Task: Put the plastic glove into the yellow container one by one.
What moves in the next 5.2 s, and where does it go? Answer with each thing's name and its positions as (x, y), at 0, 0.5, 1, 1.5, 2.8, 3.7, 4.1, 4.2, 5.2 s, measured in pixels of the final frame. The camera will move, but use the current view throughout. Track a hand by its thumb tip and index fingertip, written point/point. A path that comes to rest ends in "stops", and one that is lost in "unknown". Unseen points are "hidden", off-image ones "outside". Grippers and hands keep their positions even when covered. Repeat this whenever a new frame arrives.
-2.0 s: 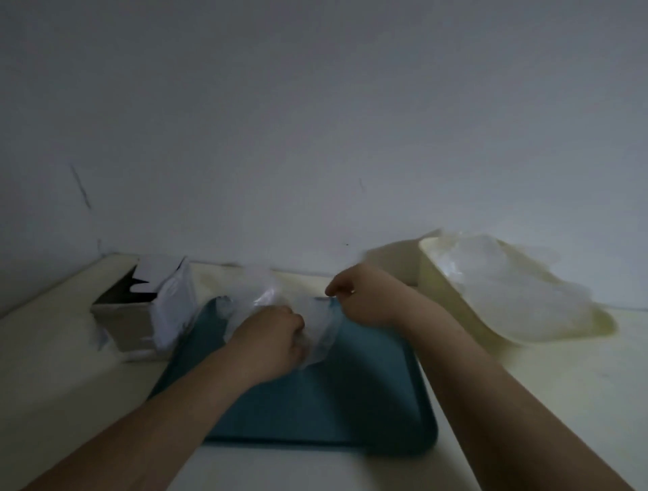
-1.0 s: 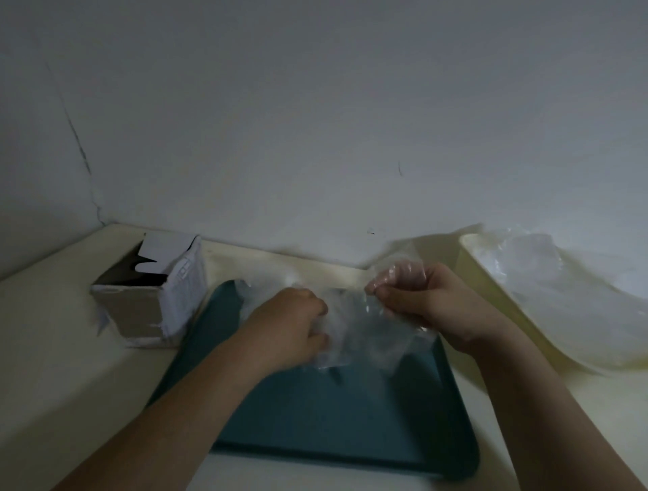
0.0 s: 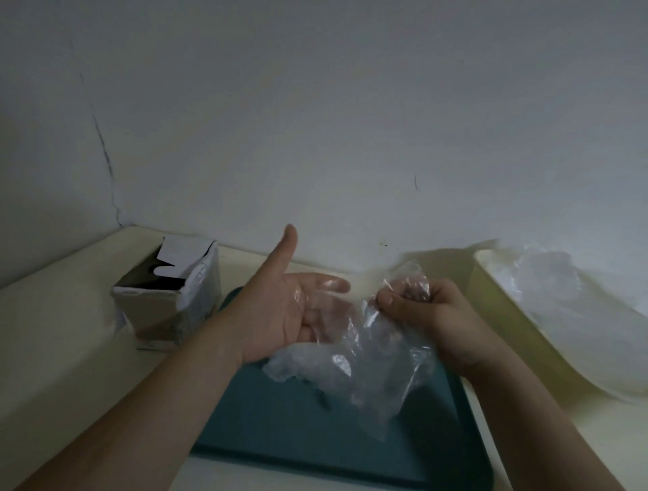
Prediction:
clear plastic glove: (395, 354) (385, 345) (453, 268) (582, 307) hidden hidden hidden hidden hidden
clear plastic glove: (339, 344) (331, 333) (349, 294) (490, 265) (530, 298) hidden hidden hidden hidden
clear plastic glove: hidden hidden hidden hidden hidden (342, 343) (354, 296) (363, 332) (400, 340)
left hand: (308, 235)/(350, 292) (324, 276)/(327, 280) (352, 266)/(365, 268) (488, 201)/(505, 212) (511, 253)/(518, 249) (332, 338)/(336, 353) (349, 281)/(357, 287) (362, 290)/(372, 298) (326, 279)/(342, 278)
right hand: (384, 296)/(379, 309) (388, 281)/(390, 302) (502, 214)/(488, 229) (589, 240)/(593, 249) (523, 341)/(500, 322) (383, 305)/(366, 295) (396, 282)/(363, 265) (365, 300)/(355, 288) (387, 300)/(372, 298)

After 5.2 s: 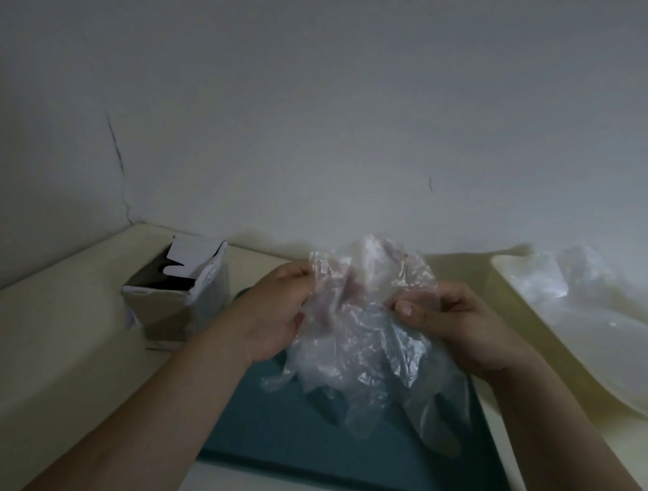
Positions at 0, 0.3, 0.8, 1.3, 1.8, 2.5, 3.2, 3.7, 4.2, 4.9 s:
clear plastic glove: (415, 349) (406, 349) (410, 341) (419, 346) (418, 360) (406, 352) (463, 336) (591, 280) hidden hidden
clear plastic glove: (339, 319) (336, 339) (340, 325) (347, 344) (372, 354) (311, 315) (381, 333) (544, 294) (606, 290) (547, 300)
left hand: (338, 283)/(354, 282) (312, 239)/(351, 282) (355, 301)/(331, 292) (336, 274)/(331, 293) (354, 291)/(345, 306) (300, 250)/(306, 253) (424, 235)/(432, 243) (553, 213)/(561, 220) (580, 250)/(585, 258) (535, 260)/(514, 238)
right hand: (403, 307)/(385, 304) (392, 294)/(393, 308) (401, 296)/(394, 305) (411, 294)/(408, 301) (430, 308)/(414, 303) (411, 300)/(415, 307) (461, 242)/(445, 238) (612, 251)/(607, 260) (626, 270)/outside (532, 346)/(518, 328)

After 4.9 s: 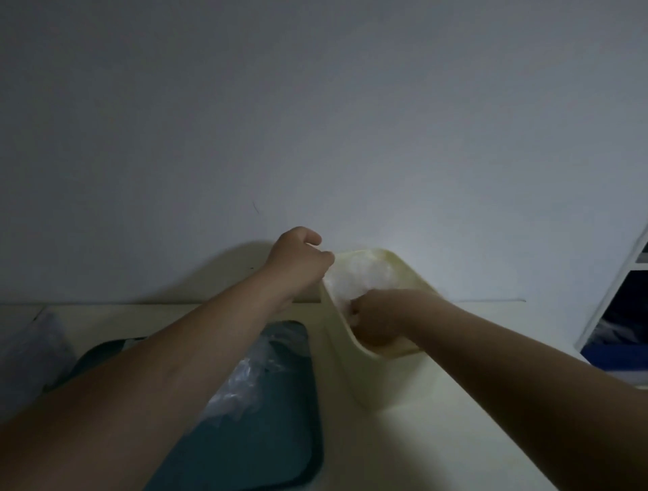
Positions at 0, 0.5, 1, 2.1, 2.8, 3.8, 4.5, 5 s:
clear plastic glove: hidden hidden (219, 370) (220, 385) (189, 405) (210, 359) (239, 413) (227, 409)
clear plastic glove: hidden hidden hidden hidden hidden hidden (196, 377) (153, 333)
left hand: (331, 255)/(320, 240) (265, 351)/(254, 336) (206, 355)/(204, 375) (212, 340)/(215, 324) (211, 344)/(205, 328) (192, 329)/(198, 327) (206, 386)/(201, 378) (151, 298)/(162, 305)
right hand: (350, 325)/(349, 312) (332, 298)/(328, 275) (250, 313)/(241, 294) (214, 309)/(219, 308) (185, 318)/(219, 333) (219, 318)/(213, 321) (215, 367)/(221, 375) (208, 347)/(208, 354)

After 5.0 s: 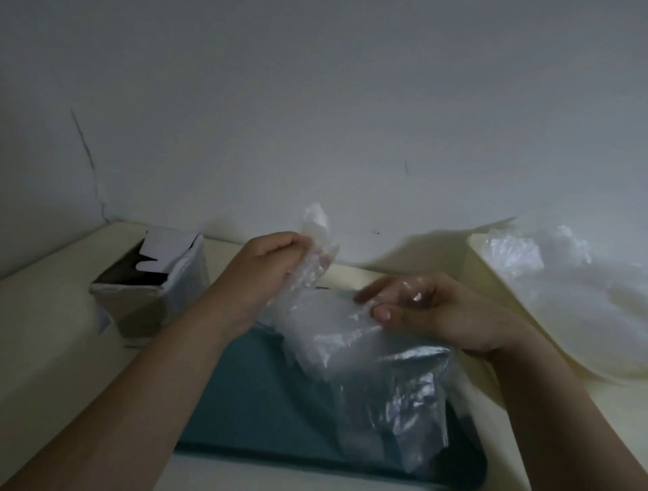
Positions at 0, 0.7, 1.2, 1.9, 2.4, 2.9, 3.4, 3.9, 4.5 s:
clear plastic glove: (400, 385) (393, 358) (409, 339) (629, 344) (566, 293) hidden hidden hidden hidden
clear plastic glove: (309, 283) (336, 327) (346, 316) (539, 295) (519, 213) (599, 264) (547, 253) hidden hidden
left hand: (309, 247)/(320, 256) (335, 259)/(350, 284) (297, 258)/(307, 280) (528, 249)/(545, 257) (535, 147)/(555, 157) (562, 236)/(567, 224) (494, 217)/(491, 196) (439, 289)/(438, 288) (338, 328)/(343, 342)
right hand: (380, 313)/(373, 320) (374, 280)/(370, 292) (405, 247)/(396, 256) (623, 230)/(611, 245) (543, 230)/(547, 236) (626, 206)/(623, 180) (519, 277)/(506, 239) (532, 287)/(509, 280) (396, 291)/(371, 277)

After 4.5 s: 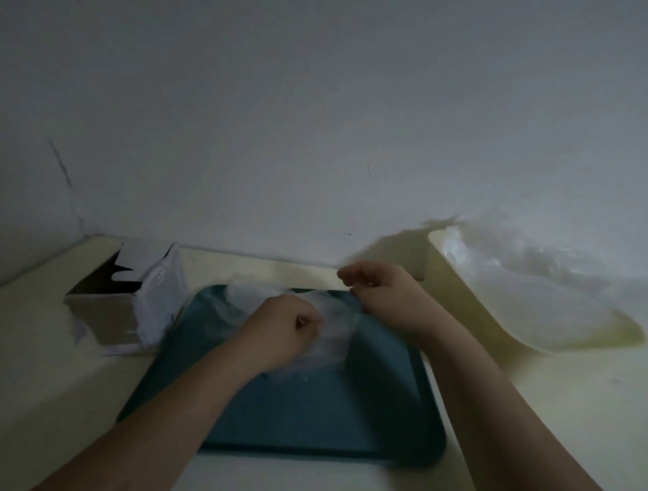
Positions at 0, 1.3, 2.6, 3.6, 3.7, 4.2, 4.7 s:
clear plastic glove: (319, 329) (322, 291) (337, 347) (362, 304) (372, 294) (436, 302) (539, 273)
clear plastic glove: hidden hidden (282, 284) (309, 293) (323, 282) (376, 296) (446, 262)
left hand: (311, 325)/(315, 338) (315, 283)/(316, 288) (289, 255)/(299, 265) (300, 265)/(311, 279) (321, 283)/(327, 290) (360, 236)/(373, 263) (436, 235)/(453, 246)
right hand: (362, 287)/(339, 275) (338, 268)/(333, 277) (333, 269)/(326, 275) (362, 220)/(355, 231) (376, 218)/(371, 229) (429, 214)/(416, 227) (550, 197)/(547, 211)

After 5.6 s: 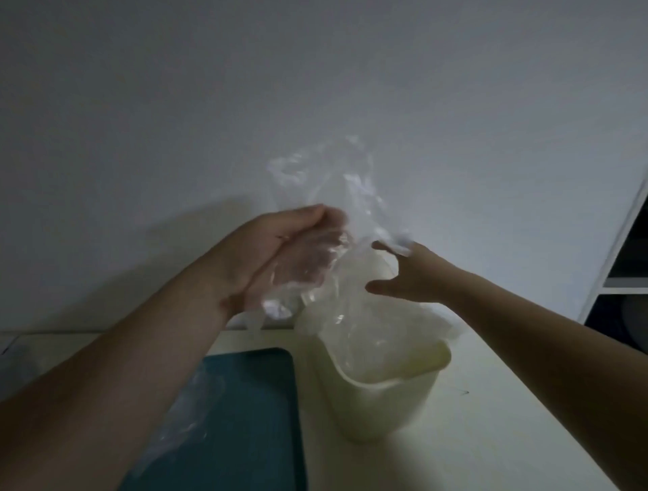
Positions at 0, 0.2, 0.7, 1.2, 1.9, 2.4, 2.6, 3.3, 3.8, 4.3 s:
clear plastic glove: (324, 218) (365, 279) (347, 294) hidden hidden hidden hidden hidden hidden hidden
clear plastic glove: hidden hidden hidden hidden (165, 400) (166, 349) (173, 347) (208, 409) (182, 406) (202, 399)
clear plastic glove: hidden hidden hidden hidden hidden (131, 436) (131, 436) (140, 409) (105, 386) (121, 384)
left hand: (326, 219)/(345, 229) (356, 279)/(357, 281) (323, 277)/(319, 261) (266, 321)/(269, 317) (159, 408)/(162, 423) (141, 337)/(156, 344) (142, 335)/(160, 350) (158, 408)/(151, 421) (135, 351)/(148, 348) (139, 346)/(164, 355)
right hand: (366, 293)/(374, 253) (420, 237)/(429, 214) (328, 327)/(327, 296) (335, 326)/(337, 311) (220, 363)/(203, 350) (165, 360)/(166, 339) (187, 334)/(187, 346) (186, 363)/(182, 372) (168, 363)/(163, 366) (185, 347)/(183, 353)

